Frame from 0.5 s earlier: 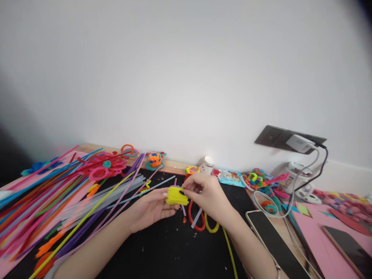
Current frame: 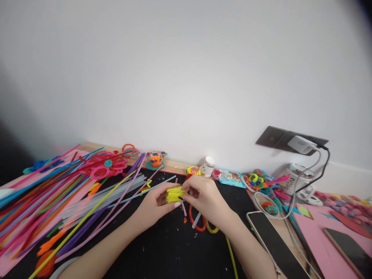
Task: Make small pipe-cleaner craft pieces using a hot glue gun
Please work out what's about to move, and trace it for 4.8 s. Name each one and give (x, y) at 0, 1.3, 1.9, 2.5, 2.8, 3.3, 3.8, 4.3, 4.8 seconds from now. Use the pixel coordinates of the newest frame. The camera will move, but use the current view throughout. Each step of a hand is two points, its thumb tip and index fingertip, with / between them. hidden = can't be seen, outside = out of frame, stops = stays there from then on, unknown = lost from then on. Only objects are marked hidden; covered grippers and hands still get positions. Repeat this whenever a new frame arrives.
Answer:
small black pipe-cleaner piece: (185, 192) (185, 191) (188, 191) (190, 190) (189, 190) (195, 181) (208, 170) (204, 177) (204, 182)
left hand: (179, 204)/(181, 187) (176, 200)/(180, 186) (175, 205)/(182, 190) (173, 205)/(180, 194) (173, 204)/(180, 193) (176, 202)/(178, 194) (175, 201)/(176, 193) stops
right hand: (185, 196)/(184, 194) (189, 190)/(186, 193) (193, 190)/(190, 194) (194, 188)/(193, 190) (192, 189)/(193, 191) (198, 181)/(198, 184) (207, 170)/(205, 179) (206, 178)/(203, 184) (207, 188)/(200, 186)

